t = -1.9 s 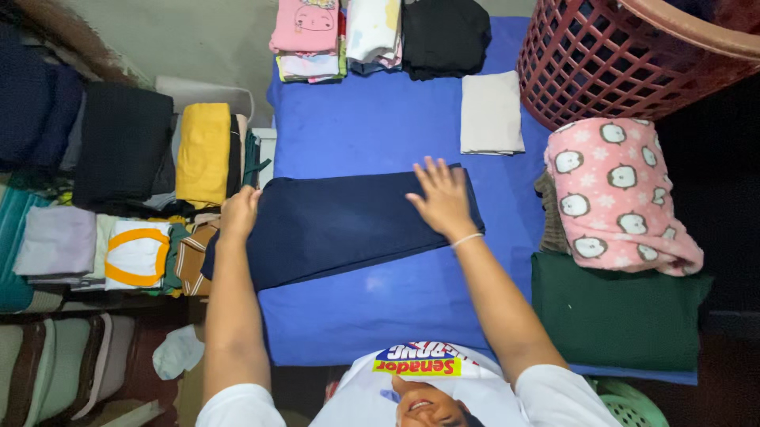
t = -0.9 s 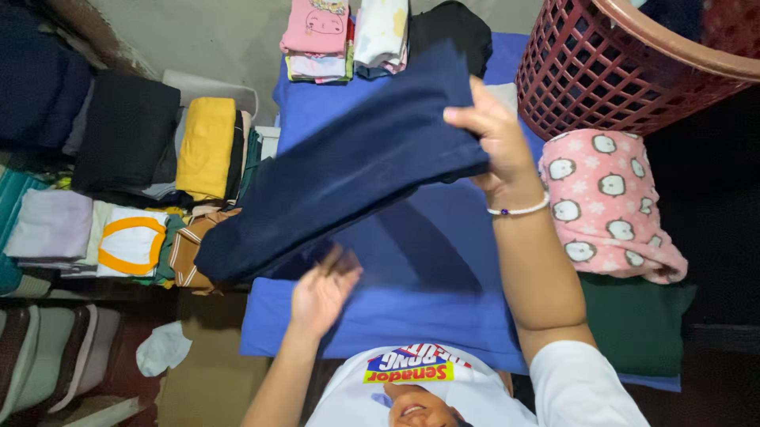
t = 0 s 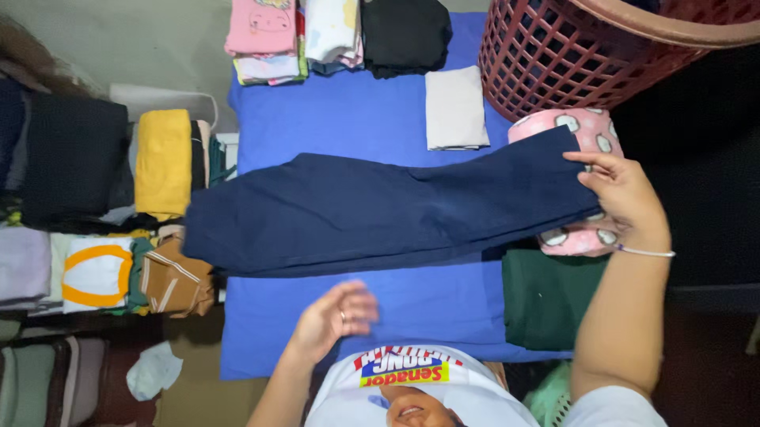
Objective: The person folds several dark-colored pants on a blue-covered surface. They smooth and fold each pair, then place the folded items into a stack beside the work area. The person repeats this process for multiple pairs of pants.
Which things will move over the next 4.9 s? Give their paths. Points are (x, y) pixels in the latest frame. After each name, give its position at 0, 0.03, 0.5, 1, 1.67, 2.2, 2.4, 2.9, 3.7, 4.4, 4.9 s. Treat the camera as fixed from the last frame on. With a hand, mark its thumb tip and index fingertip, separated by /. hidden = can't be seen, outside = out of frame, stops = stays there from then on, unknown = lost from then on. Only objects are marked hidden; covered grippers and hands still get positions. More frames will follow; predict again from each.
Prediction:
navy blue pants: (380, 213) (378, 212) (315, 213) (308, 212) (305, 210) (304, 210) (305, 215) (354, 225) (318, 235) (319, 227) (321, 228)
left hand: (339, 284)/(364, 286) (345, 286)/(367, 289) (331, 177)/(374, 170) (313, 178)/(366, 177) (313, 196)/(297, 156) (379, 214)/(364, 182) (375, 215)/(355, 182) (423, 239)/(420, 203) (333, 191)/(332, 182) (333, 188)/(327, 175) (334, 188)/(327, 169)
right hand: (579, 178)/(571, 152) (576, 178)/(567, 153) (406, 202)/(391, 167) (401, 252)/(385, 201) (372, 207)/(373, 175) (379, 206)/(389, 173) (399, 214)/(434, 175) (454, 239)/(474, 185) (349, 305)/(330, 257) (415, 148)/(422, 125) (407, 178)/(387, 165)

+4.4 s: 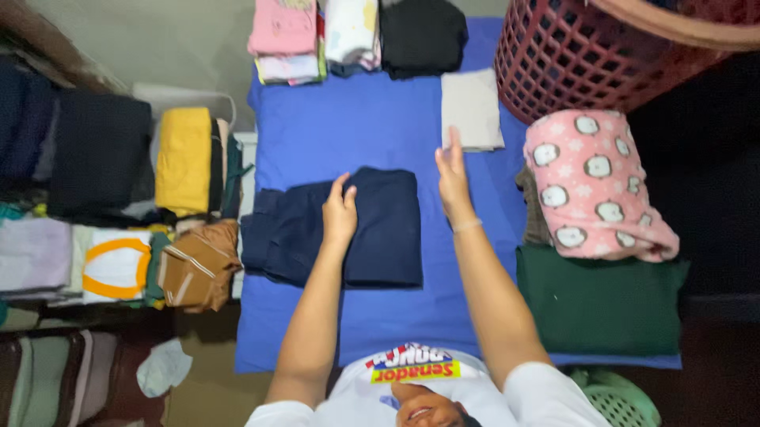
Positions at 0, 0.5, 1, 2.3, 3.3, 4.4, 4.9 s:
navy blue pants: (338, 228) (341, 228) (341, 230) (338, 229) (332, 237) (345, 236) (258, 225)
left hand: (352, 189)/(345, 176) (354, 188)/(347, 170) (353, 191)/(344, 177) (316, 212)/(307, 195) (327, 191)/(325, 163) (329, 229)/(304, 197) (245, 292)/(255, 262)
right hand: (434, 147)/(441, 124) (427, 177)/(406, 165) (433, 208)/(424, 196) (315, 290)/(300, 256) (320, 325)/(297, 296) (351, 235)/(357, 215) (270, 235)/(280, 208)

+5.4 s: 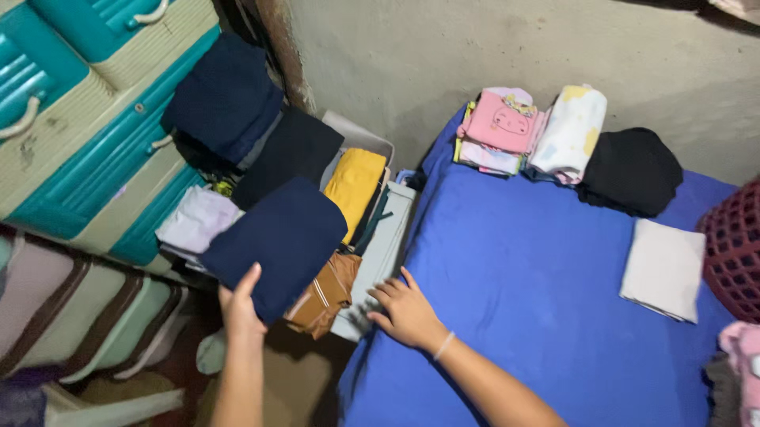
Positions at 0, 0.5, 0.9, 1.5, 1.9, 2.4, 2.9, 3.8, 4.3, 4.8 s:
navy blue pants: (275, 246) (186, 52) (203, 84) (209, 86) (212, 99) (221, 103) (222, 94) (233, 88) stops
left hand: (258, 264)/(242, 248) (161, 56)/(140, 45) (182, 92)/(178, 105) (254, 115)/(230, 63) (235, 118)/(241, 71) (249, 125)/(250, 74) (257, 124)/(243, 75) (250, 193)/(232, 172) (350, 255)/(335, 232) (483, 321)/(476, 283)
right hand: (372, 316)/(371, 291) (377, 307)/(380, 292) (378, 297)/(377, 287) (383, 296)/(382, 284) (381, 295)/(380, 283) (382, 297)/(380, 284) (385, 297)/(383, 284) (380, 307)/(383, 299) (386, 313)/(384, 297) (499, 413)/(479, 370)

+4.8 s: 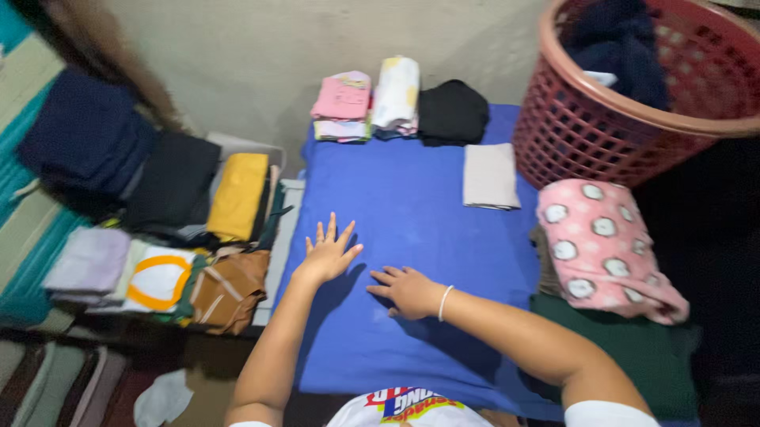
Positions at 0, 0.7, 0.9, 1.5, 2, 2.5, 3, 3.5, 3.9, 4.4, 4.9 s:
navy pants with white pocket lining: (617, 50) (617, 50) (617, 50) (605, 53) (605, 38) (598, 54) (623, 38) outside (473, 172) (373, 261) (341, 251)
left hand: (361, 249)/(351, 223) (393, 248)/(381, 222) stops
right hand: (392, 316)/(369, 289) (526, 169)/(520, 145) (605, 72)/(615, 47) (602, 111)/(602, 99) (573, 141)/(577, 146) (606, 104)/(628, 91) outside outside (326, 292)/(309, 291) (424, 246)/(417, 229) (451, 256)/(437, 231)

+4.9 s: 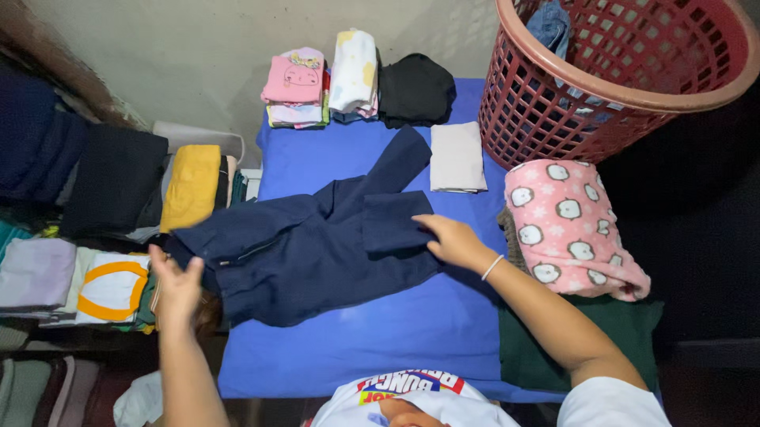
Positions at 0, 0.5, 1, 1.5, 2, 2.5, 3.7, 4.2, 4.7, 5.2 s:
navy pants with white pocket lining: (315, 249) (347, 246) (333, 272) (327, 273) (354, 311) (323, 237) (345, 236) (352, 236) (356, 232) (355, 227)
left hand: (202, 266)/(157, 256) (248, 291)/(228, 274) (206, 321)/(205, 319) (201, 276)/(183, 262) (236, 282)/(236, 261) (177, 225)/(161, 209) (213, 226)/(208, 214) (259, 253)/(251, 250) (284, 234)/(280, 233) (270, 238)/(267, 240)
right hand: (430, 244)/(415, 218) (503, 231)/(502, 191) (403, 195)/(406, 151) (424, 198)/(420, 191) (477, 228)/(487, 210) (520, 152)/(515, 147) (474, 214)/(474, 208) (432, 248)/(430, 238) (305, 236)/(307, 227) (314, 238)/(313, 235)

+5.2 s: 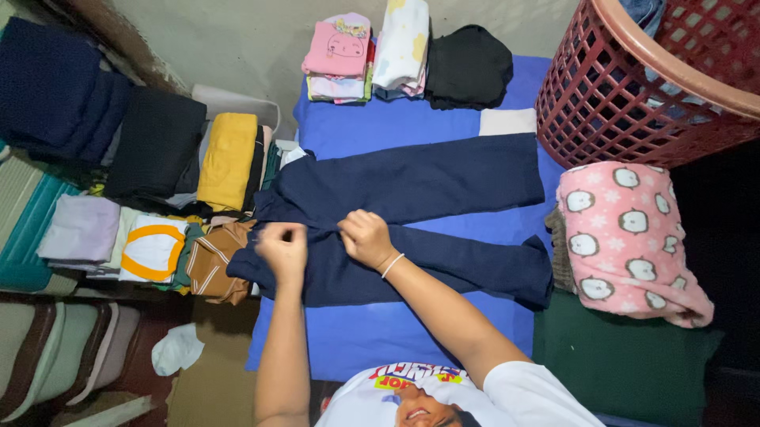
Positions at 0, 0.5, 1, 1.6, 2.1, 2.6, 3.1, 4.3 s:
navy pants with white pocket lining: (386, 222) (386, 223) (371, 227) (375, 237) (357, 245) (358, 235) (352, 240) (492, 221)
left hand: (298, 226)/(295, 228) (255, 229)/(242, 228) (195, 260)/(193, 253) (250, 303)/(247, 278) (171, 300)/(163, 288) (186, 257)/(179, 253) (185, 250)/(186, 245) (353, 180)/(339, 155)
right hand: (343, 231)/(342, 228) (350, 244)/(340, 215) (530, 271)/(516, 260) (491, 301)/(502, 246) (496, 264)/(502, 253) (502, 148)/(508, 141) (490, 167)/(488, 155) (479, 233)/(487, 206)

